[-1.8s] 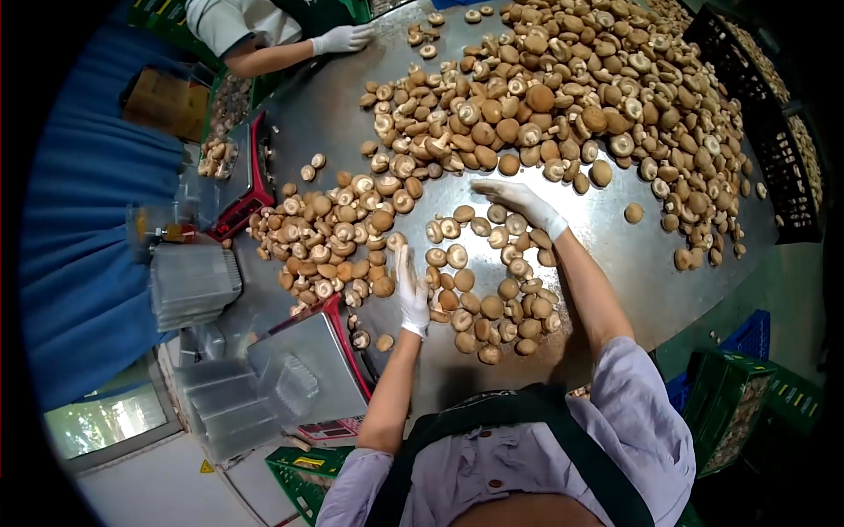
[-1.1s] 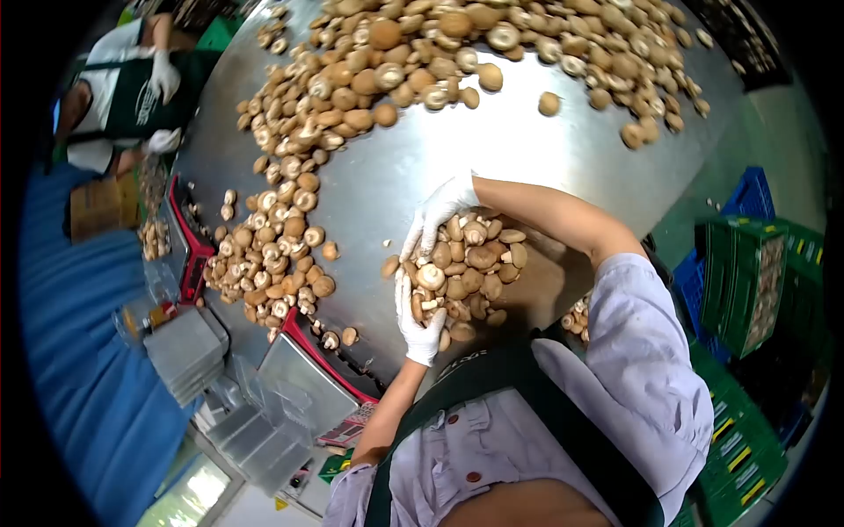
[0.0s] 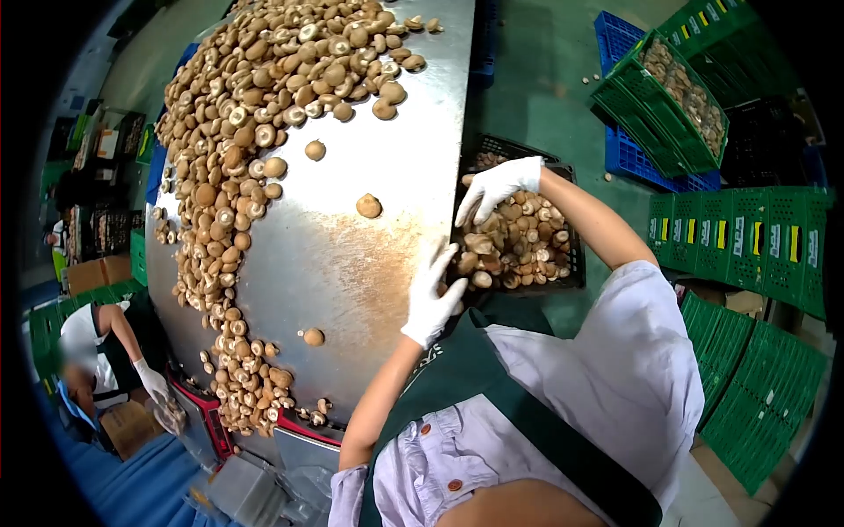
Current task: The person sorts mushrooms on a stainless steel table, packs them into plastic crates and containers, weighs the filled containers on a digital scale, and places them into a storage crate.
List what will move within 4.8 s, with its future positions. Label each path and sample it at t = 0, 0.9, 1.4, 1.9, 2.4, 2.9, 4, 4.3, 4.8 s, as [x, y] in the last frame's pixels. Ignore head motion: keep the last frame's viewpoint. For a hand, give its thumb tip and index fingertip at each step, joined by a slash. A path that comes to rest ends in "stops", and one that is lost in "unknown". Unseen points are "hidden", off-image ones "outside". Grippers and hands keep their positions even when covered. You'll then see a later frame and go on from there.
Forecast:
round brown mushroom: [369, 206] [369, 206] [391, 205] hidden hidden hidden hidden hidden hidden
left hand: [460, 283]/[453, 248] [486, 279]/[463, 226] [400, 206]/[385, 196] [460, 223]/[451, 191] [455, 221]/[449, 190] [455, 223]/[448, 191] [456, 223]/[446, 193] stops
right hand: [479, 224]/[458, 222] [577, 260]/[570, 257] [599, 278]/[592, 274] [563, 252]/[562, 249] [541, 230]/[549, 229] [562, 226]/[553, 219] [558, 237]/[566, 217] [547, 196]/[553, 178] [523, 143]/[529, 130]

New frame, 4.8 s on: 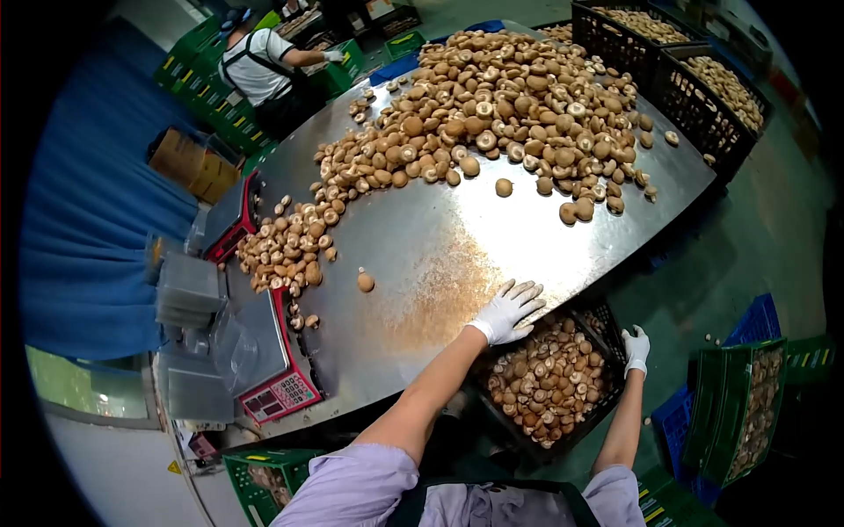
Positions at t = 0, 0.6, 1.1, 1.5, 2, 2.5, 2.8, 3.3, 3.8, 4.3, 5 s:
left hand: [531, 327]/[543, 300] [529, 328]/[540, 298] [530, 330]/[543, 301] [532, 329]/[542, 302] [545, 327]/[540, 300] [580, 318]/[542, 294] [586, 310]/[546, 294] [600, 261]/[557, 268] [624, 223]/[587, 221] [637, 190]/[599, 190] [598, 159]/[563, 164]
right hand: [623, 331]/[635, 327] [584, 332]/[584, 323] [598, 410]/[601, 404] [599, 455]/[601, 451] [647, 452]/[646, 448] [694, 445]/[692, 444] [713, 415]/[711, 414] [741, 253]/[736, 259] [676, 144]/[673, 135] [620, 113]/[613, 97] [592, 125]/[578, 108]

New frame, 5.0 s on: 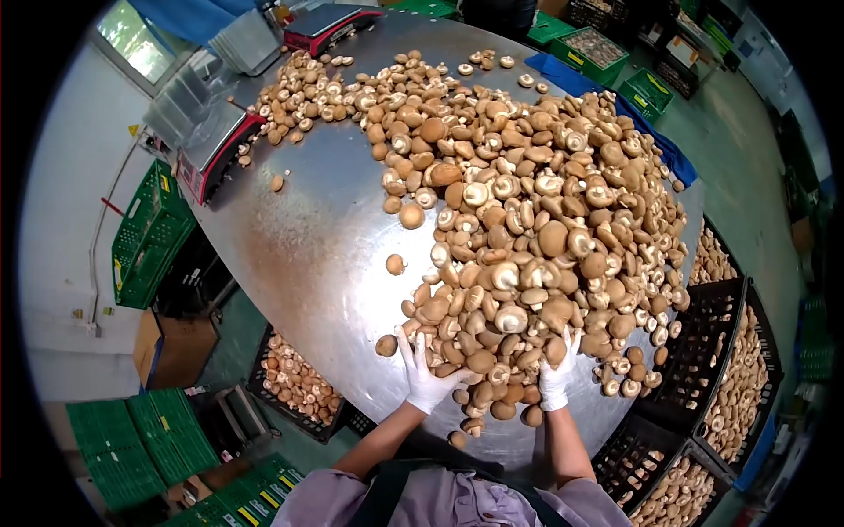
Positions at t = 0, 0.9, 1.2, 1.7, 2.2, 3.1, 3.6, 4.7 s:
large pile of mushrooms: [521, 237] [459, 168] [453, 169] [479, 176] [490, 211] [517, 176] [557, 202] [552, 189]
left hand: [471, 372]/[421, 331] [361, 162]/[322, 151] [360, 150]/[324, 137] [349, 297]/[315, 266] [451, 405]/[424, 361] [390, 228]/[368, 184] [509, 272]/[515, 229] [551, 270]/[575, 236]
right hand: [540, 353]/[564, 327] [397, 144]/[410, 122] [378, 121]/[393, 93] [512, 362]/[543, 317] [477, 367]/[493, 322] [393, 198]/[394, 141] [651, 374]/[660, 368] [581, 245]/[597, 240]

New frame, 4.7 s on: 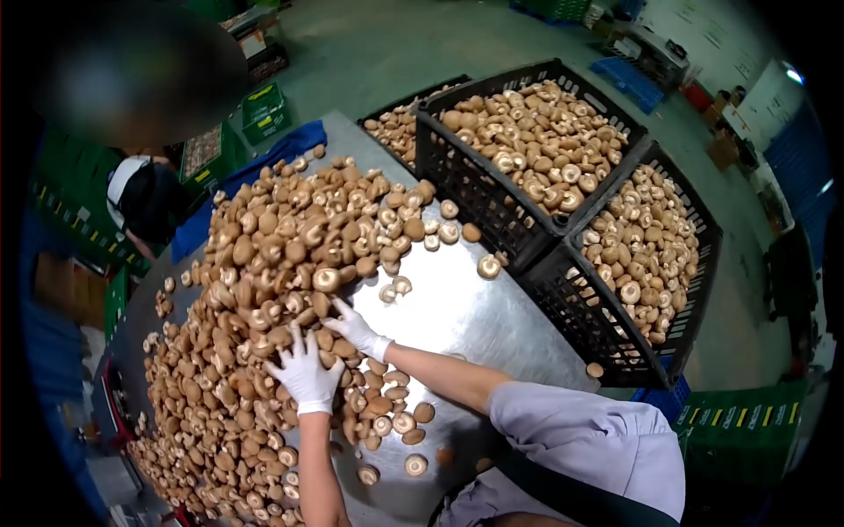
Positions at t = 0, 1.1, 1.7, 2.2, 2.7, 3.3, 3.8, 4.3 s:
large black crate of mushrooms: [633, 257] [633, 257] [633, 257] [633, 257] [603, 262] [595, 264] [575, 251] [586, 241]
large pile of mushrooms: [277, 310] [232, 357] [252, 364] stops
left hand: [335, 362]/[307, 331] [215, 432]/[203, 421] [403, 501]/[393, 491] [573, 445]/[560, 425] [615, 344]/[595, 331] [573, 387]/[564, 377] [549, 429]/[487, 443] [606, 317]/[589, 304]
right hand: [322, 320]/[325, 293] [251, 383]/[241, 375] [548, 340]/[532, 313] [725, 323]/[722, 310] [720, 204]/[718, 195] [679, 179]/[677, 175] [678, 177]/[674, 175] [670, 173]/[668, 175]

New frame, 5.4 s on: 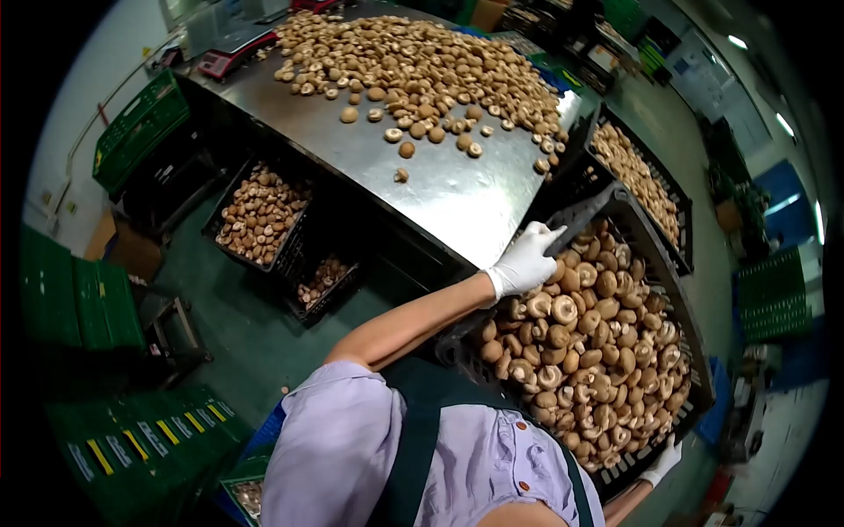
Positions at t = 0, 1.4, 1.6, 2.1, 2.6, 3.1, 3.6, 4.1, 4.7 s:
large black crate of mushrooms: [587, 343] [425, 245] [404, 228] [396, 221] [398, 215] [420, 263] [469, 213] [444, 224] [433, 226]
left hand: [548, 260]/[561, 228] [297, 246]/[300, 238] [299, 248]/[301, 243] [302, 260]/[306, 259] [298, 254]/[298, 245] [321, 280]/[322, 268] [387, 210]/[391, 201] [294, 247]/[291, 235] [205, 380]/[206, 381]
right hand: [672, 434]/[670, 429] [559, 194]/[560, 199] [523, 170]/[530, 172] [511, 154]/[515, 148] [511, 157]/[517, 158] [543, 230]/[545, 230] [576, 207]/[581, 209] [441, 224]/[450, 201] [379, 185]/[394, 177]

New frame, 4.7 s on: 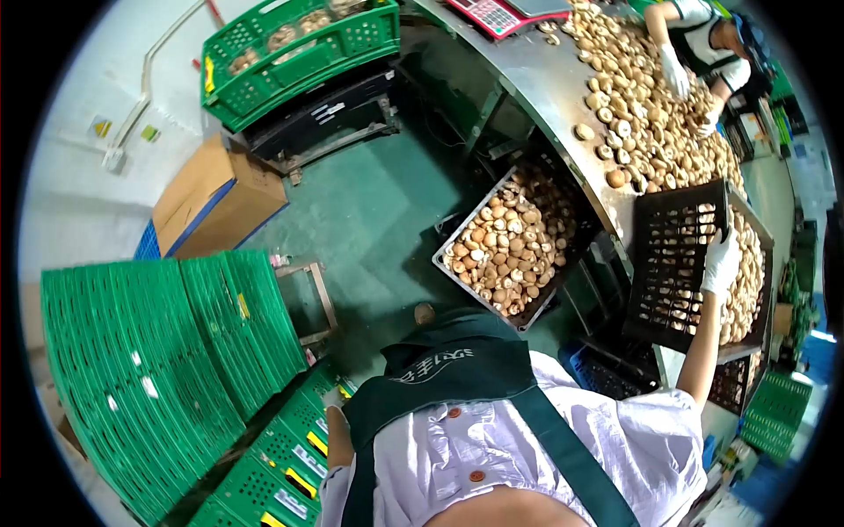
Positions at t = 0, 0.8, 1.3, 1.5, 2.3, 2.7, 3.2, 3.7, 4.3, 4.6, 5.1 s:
round brown mushroom: [584, 132] [584, 132] [584, 132] [584, 132] [584, 132] [584, 132] [584, 132] [584, 132] [575, 123] [576, 102] [567, 94]
left hand: [344, 385]/[343, 386] [353, 179]/[354, 178] [469, 89]/[472, 93] [488, 52]/[490, 60] outside outside outside [552, 36]/[567, 38] [573, 119]/[588, 127] [578, 98]/[591, 103] [568, 92]/[586, 91]
right hand: [720, 230]/[729, 226] [724, 229]/[733, 228] [710, 213]/[731, 209] [556, 227]/[560, 234] [498, 207]/[497, 212] [488, 226]/[485, 229] [475, 170]/[475, 172] [511, 232]/[512, 246] [526, 231]/[530, 239] [533, 243]/[528, 254] [515, 214]/[515, 216]

